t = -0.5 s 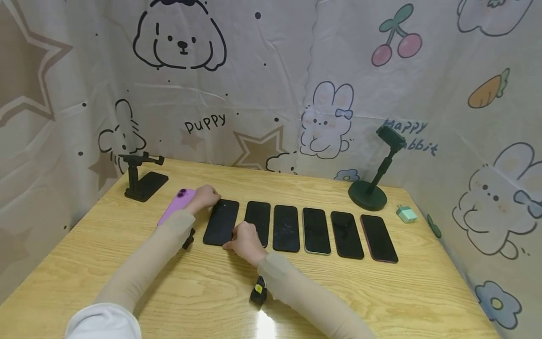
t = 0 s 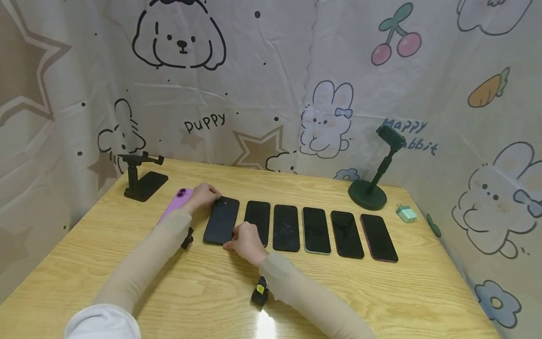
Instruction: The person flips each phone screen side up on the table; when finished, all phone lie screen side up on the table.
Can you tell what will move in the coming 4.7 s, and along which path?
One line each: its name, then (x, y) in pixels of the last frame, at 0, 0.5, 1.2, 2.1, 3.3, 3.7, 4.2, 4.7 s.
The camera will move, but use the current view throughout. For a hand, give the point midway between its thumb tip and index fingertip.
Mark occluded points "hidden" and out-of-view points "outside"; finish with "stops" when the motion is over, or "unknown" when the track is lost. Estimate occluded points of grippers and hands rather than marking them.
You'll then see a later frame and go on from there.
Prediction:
black smartphone: (221, 221) (220, 220) (221, 218) (223, 218) (228, 210) stops
left hand: (220, 195) (220, 192) (223, 190) (228, 191) stops
right hand: (226, 243) (226, 240) (226, 242) (219, 229) (226, 232) (227, 230) (230, 226) (235, 226)

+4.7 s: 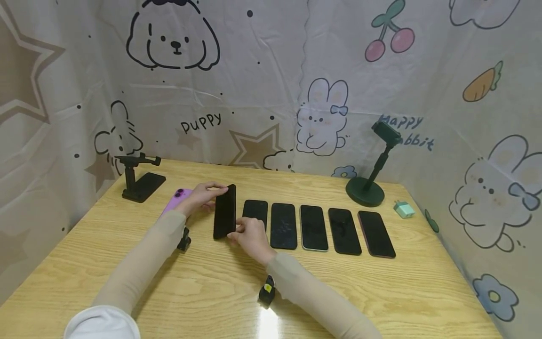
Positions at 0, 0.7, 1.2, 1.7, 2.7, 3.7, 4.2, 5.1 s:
left hand: (228, 188) (221, 189) (220, 192) (217, 192) (220, 195) (218, 195) (205, 185) (185, 187)
right hand: (232, 225) (232, 229) (231, 230) (227, 233) (223, 238) (221, 235) (206, 233) (192, 235)

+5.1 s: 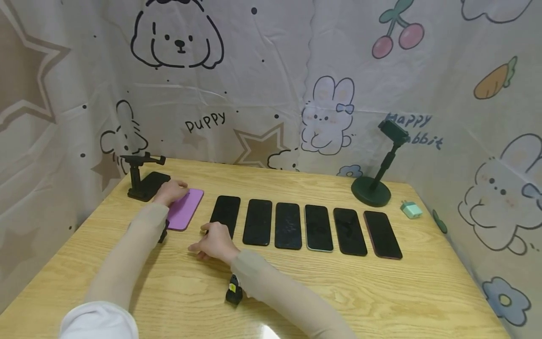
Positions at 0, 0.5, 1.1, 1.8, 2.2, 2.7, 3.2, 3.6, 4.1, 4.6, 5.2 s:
purple smartphone: (183, 209) (185, 215) (190, 218) (189, 216) (189, 216) (186, 218) (186, 219) (185, 217) (184, 214) stops
left hand: (190, 186) (192, 193) (195, 194) (198, 194) (201, 194) (195, 194) (191, 192) (188, 191) (186, 187) (187, 185) (194, 185)
right hand: (197, 234) (193, 240) (192, 244) (185, 247) (183, 247) (188, 239) (190, 240) (191, 240) (190, 235) (186, 236) (184, 235)

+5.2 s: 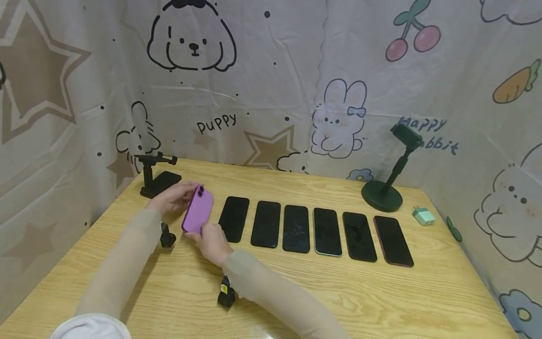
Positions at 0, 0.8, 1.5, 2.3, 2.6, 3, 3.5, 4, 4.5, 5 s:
right hand: (194, 234) (192, 229) (196, 221) (200, 226) (205, 225) (205, 234) stops

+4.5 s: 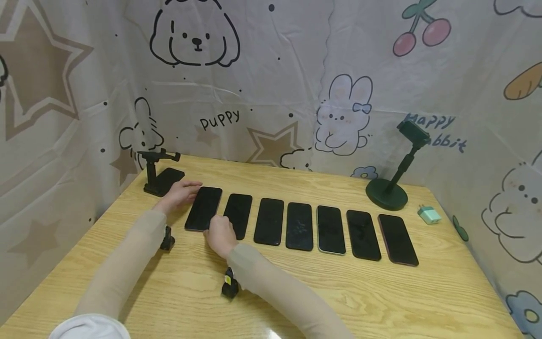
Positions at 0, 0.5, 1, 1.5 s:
right hand: (209, 232) (208, 233) (208, 232) (227, 225)

